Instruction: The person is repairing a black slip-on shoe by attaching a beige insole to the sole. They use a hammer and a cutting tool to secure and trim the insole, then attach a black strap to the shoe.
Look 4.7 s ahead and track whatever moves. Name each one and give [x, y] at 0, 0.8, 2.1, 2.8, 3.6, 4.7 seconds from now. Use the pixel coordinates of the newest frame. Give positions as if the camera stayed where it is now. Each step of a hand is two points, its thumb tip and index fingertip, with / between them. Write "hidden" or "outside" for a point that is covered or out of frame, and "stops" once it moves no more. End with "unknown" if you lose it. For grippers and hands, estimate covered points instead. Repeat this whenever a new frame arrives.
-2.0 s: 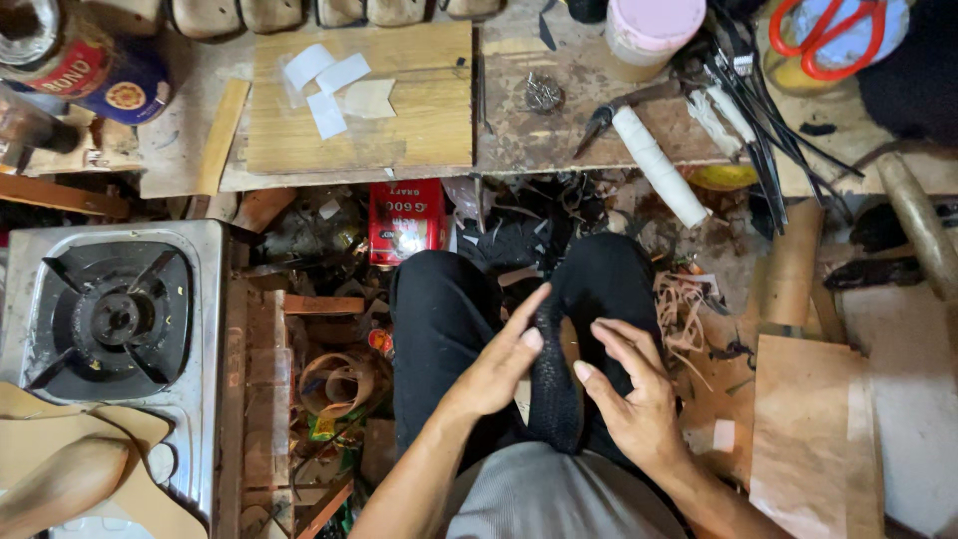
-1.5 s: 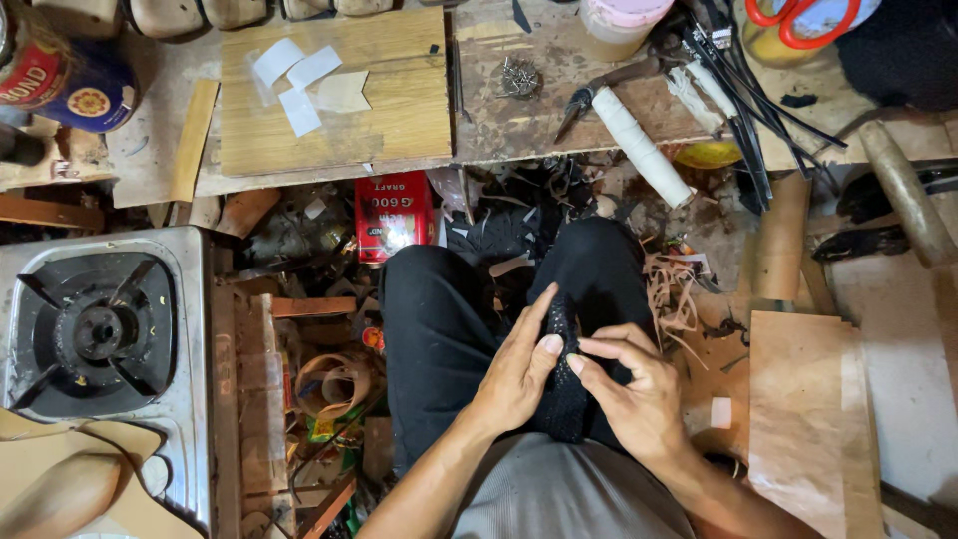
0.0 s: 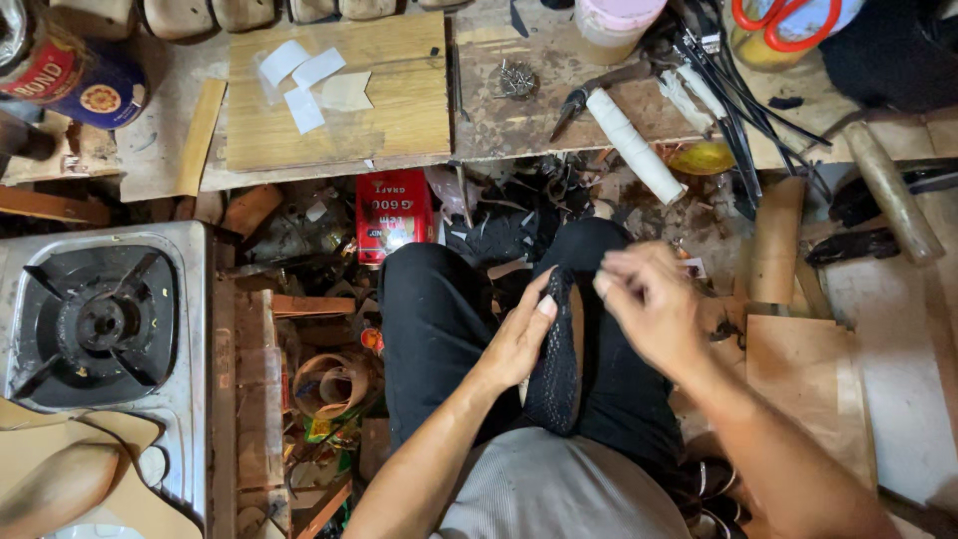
black mesh slip-on shoe with beige insole: [555, 352] [556, 342] [564, 334] [549, 340] [557, 349] [541, 349]
lasting pliers with white-wrapped handles: [684, 87] [682, 80] [621, 311] [609, 320] [609, 321] [593, 318]
left hand: [558, 301]/[558, 261] [583, 304]/[546, 255] [584, 329]/[564, 264] [577, 297]/[567, 260] [579, 304]/[567, 269] [569, 316]/[574, 252]
right hand: [602, 280]/[609, 264] [669, 101]/[688, 72] [637, 328]/[616, 294] [608, 329]/[599, 298] [605, 334]/[607, 324] [590, 331]/[603, 337]

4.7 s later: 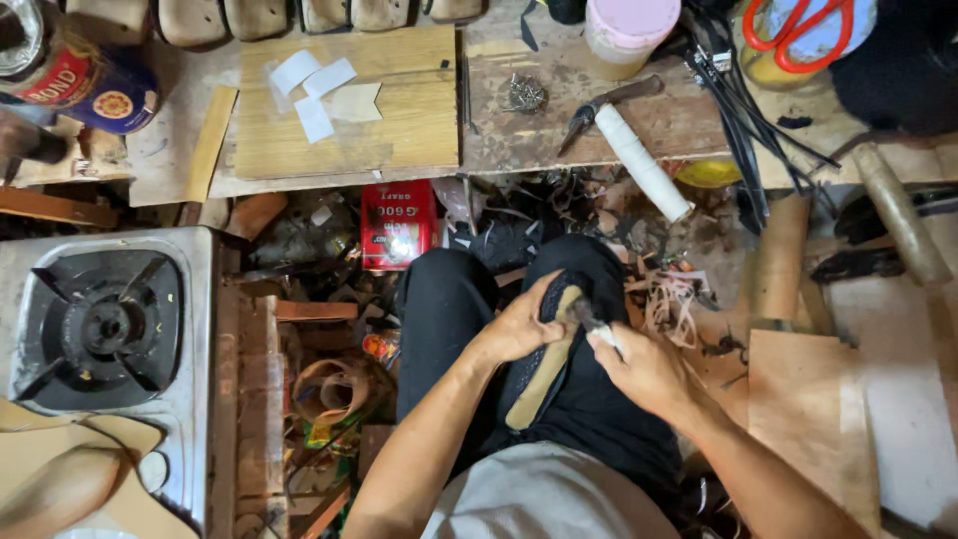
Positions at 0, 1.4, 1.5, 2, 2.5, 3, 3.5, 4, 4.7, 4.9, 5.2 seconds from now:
black mesh slip-on shoe with beige insole: [545, 359] [538, 374] [541, 375] [544, 379] [536, 382] [539, 382] [512, 355] [527, 371] [544, 381] [546, 380] [563, 388]
lasting pliers with white-wrapped handles: [599, 331] [621, 460] [621, 460] [621, 460] [621, 460] [621, 460] [621, 460] [614, 459] [727, 397] [651, 383] [614, 375]
left hand: [574, 328]/[580, 263] [562, 370]/[541, 284] [568, 369]/[549, 285] [567, 356]/[557, 289] [551, 361]/[540, 290] [553, 360]/[545, 300] [504, 297]/[492, 248] [524, 330]/[516, 277] [550, 345]/[542, 286] [553, 347]/[545, 287] [570, 360]/[571, 293]
right hand: [594, 342]/[607, 349] [560, 346]/[556, 305] [567, 335]/[564, 307] [573, 310]/[574, 302] [556, 340]/[550, 304] [559, 342]/[556, 313] [581, 406]/[586, 381] [619, 469]/[590, 429] [739, 416]/[702, 311] [626, 405]/[612, 336] [629, 392]/[606, 380]

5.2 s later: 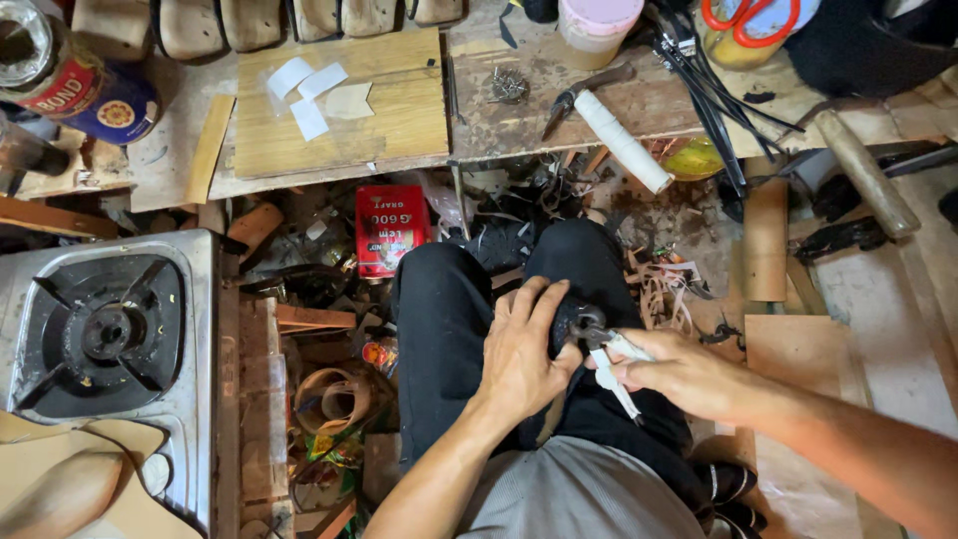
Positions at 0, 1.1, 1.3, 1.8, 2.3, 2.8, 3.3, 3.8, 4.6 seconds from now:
black mesh slip-on shoe with beige insole: [560, 374] [539, 406] [538, 418] [523, 397] [526, 398] [530, 380] [530, 291] [520, 284] [529, 279]
lasting pliers with white-wrapped handles: [608, 352] [609, 420] [603, 446] [586, 407] [593, 402] [598, 372] [603, 341] [537, 338] [565, 309]
left hand: [565, 347]/[562, 281] [555, 405]/[548, 358] [550, 433]/[542, 380] [527, 378]/[528, 344] [535, 385]/[533, 347] [538, 356]/[534, 301] [505, 341]/[502, 290] [496, 322]/[496, 284] [521, 302]/[525, 270]
right hand: [625, 376]/[602, 367] [621, 428]/[602, 394] [621, 453]/[594, 416] [587, 422]/[576, 395] [610, 421]/[578, 407] [608, 391]/[605, 400] [606, 357]/[588, 345] [548, 351]/[544, 341] [576, 321]/[567, 292]

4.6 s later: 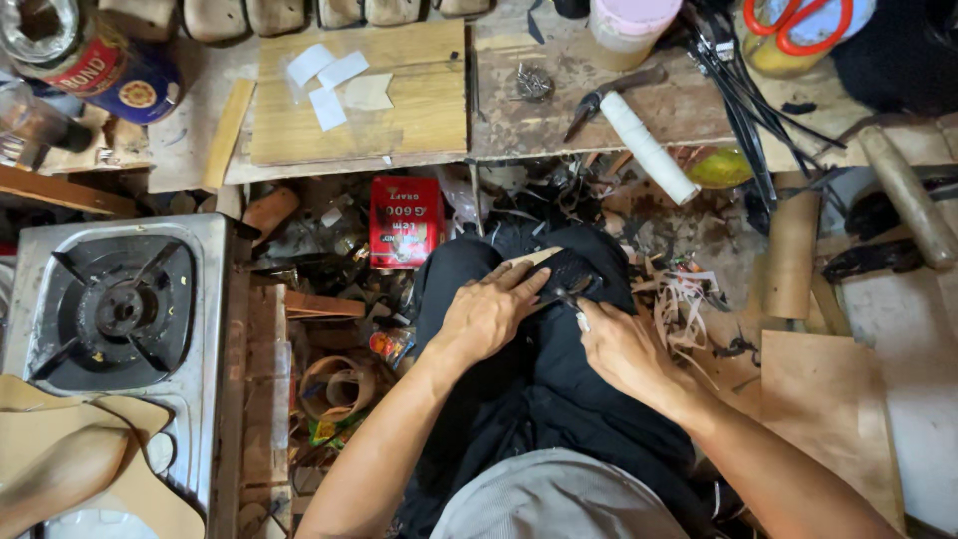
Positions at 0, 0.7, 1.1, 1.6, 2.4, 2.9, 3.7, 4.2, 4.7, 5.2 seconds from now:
black mesh slip-on shoe with beige insole: [545, 280] [545, 282] [530, 283] [526, 284] [546, 270] [571, 260] [548, 301] [542, 294] [529, 313] [536, 292]
lasting pliers with white-wrapped handles: [581, 314] [580, 309] [571, 311] [567, 319] [548, 365] [553, 359] [561, 369] [561, 361] [608, 162] [595, 88]
left hand: [535, 304]/[541, 270] [535, 297]/[543, 256] [506, 321]/[516, 263] [502, 323]/[499, 267] [567, 272]/[555, 236] [585, 267]/[598, 225] [527, 335]/[514, 291] [517, 318]/[499, 286] [486, 348]/[487, 310] [501, 331]/[502, 292]
right hand: [590, 326]/[583, 296] [575, 319]/[589, 321] [570, 326]/[572, 315] [560, 318]/[567, 309] [550, 374]/[555, 368] [544, 361]/[553, 357] [565, 381]/[543, 377] [551, 362]/[552, 381] [597, 181]/[600, 178] [602, 100]/[593, 56]

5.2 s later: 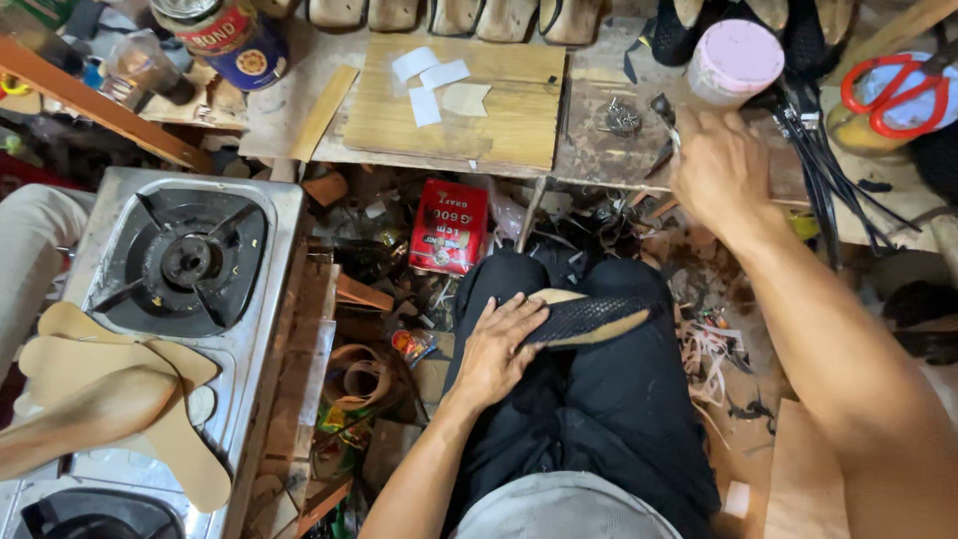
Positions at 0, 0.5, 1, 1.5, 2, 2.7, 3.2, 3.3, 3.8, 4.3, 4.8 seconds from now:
black mesh slip-on shoe with beige insole: [578, 319] [589, 315] [586, 314] [590, 312] [593, 315] [589, 312] [586, 305] [578, 306] [578, 311] [562, 370] [590, 391]
lasting pliers with white-wrapped handles: [675, 135] [593, 377] [578, 370] [589, 371] [610, 365] [622, 359] [617, 335] [619, 336] [608, 358] [656, 384] [634, 386]
left hand: [536, 351]/[544, 313] [541, 352]/[556, 313] [536, 357]/[552, 312] [560, 340]/[576, 300] [560, 342]/[574, 303] [562, 333]/[575, 289] [557, 321]/[564, 281] [543, 337]/[545, 281] [535, 350]/[521, 293] [516, 378]/[528, 311] [581, 296]/[591, 323]
right hand: [681, 148]/[679, 106] [591, 387]/[585, 363] [582, 385]/[584, 361] [579, 368]/[565, 364] [615, 377]/[615, 347] [610, 361]/[615, 357] [610, 336]/[619, 344] [606, 331]/[619, 342] [597, 354]/[596, 347] [649, 385]/[630, 377] [638, 401]/[632, 409]

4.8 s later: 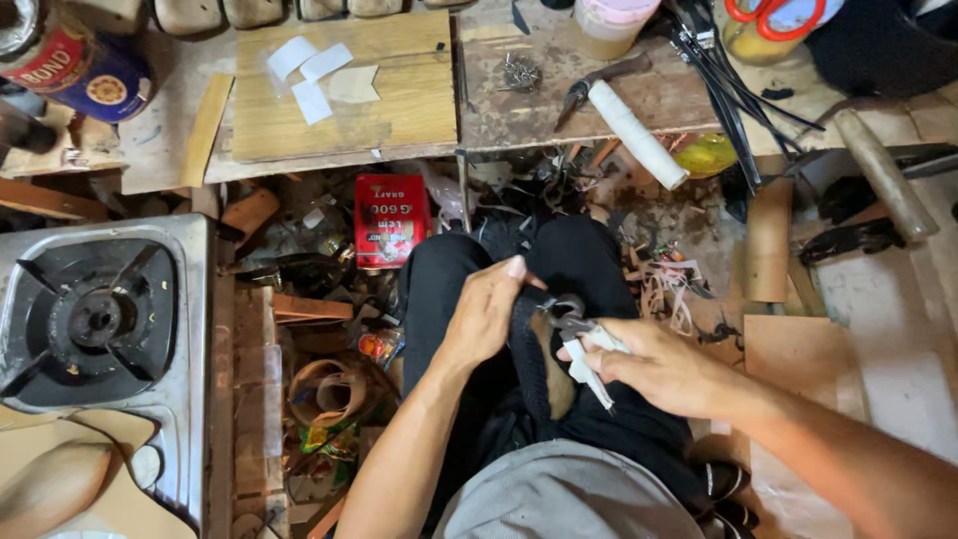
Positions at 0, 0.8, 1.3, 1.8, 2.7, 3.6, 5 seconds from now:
lasting pliers with white-wrapped handles: [584, 341] [588, 352] [571, 349] [553, 348] [586, 322] [608, 322] [605, 335]
left hand: [513, 265]/[532, 289] [532, 284]/[541, 305] [533, 315]/[534, 314] [522, 301]/[525, 307] [557, 325]/[545, 256] [567, 320]/[568, 266] [567, 325]/[577, 284]
right hand: [590, 356]/[588, 364] [590, 370]/[598, 375] [579, 366]/[585, 364] [547, 354]/[556, 348] [602, 344]/[584, 315] [612, 342]/[599, 296] [612, 359]/[601, 309]

